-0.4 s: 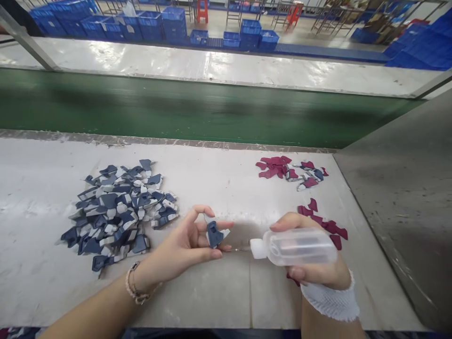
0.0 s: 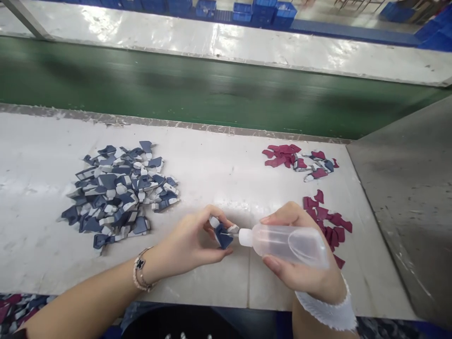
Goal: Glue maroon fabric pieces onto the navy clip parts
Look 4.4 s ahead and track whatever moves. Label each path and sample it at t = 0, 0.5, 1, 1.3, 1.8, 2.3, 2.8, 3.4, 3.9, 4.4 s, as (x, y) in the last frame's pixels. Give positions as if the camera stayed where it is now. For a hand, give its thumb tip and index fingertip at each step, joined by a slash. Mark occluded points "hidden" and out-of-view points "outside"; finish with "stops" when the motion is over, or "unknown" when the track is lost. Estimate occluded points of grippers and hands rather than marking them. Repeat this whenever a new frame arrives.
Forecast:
navy and gray plastic clip part: (223, 234) (223, 236) (223, 233) (223, 232) (223, 236) (222, 234) (222, 234) (221, 229) (221, 228) (216, 225)
translucent glue bottle with needle tip: (287, 245) (280, 256) (276, 253) (273, 253) (274, 258) (276, 256) (275, 254) (283, 253) (279, 252) (315, 227)
left hand: (232, 250)/(228, 227) (236, 253)/(228, 229) (235, 250)/(228, 227) (236, 250)/(229, 227) (235, 255)/(230, 232) (234, 251)/(228, 229) (234, 252)/(228, 230) (228, 242)/(223, 223) (229, 242)/(224, 223) (228, 244)/(216, 218)
right hand: (254, 254)/(268, 230) (247, 256)/(260, 237) (241, 251)/(257, 238) (240, 254)/(253, 240) (243, 256)/(254, 243) (244, 260)/(259, 244) (244, 259)/(259, 246) (251, 248)/(267, 245) (248, 249)/(263, 241) (282, 244)/(293, 204)

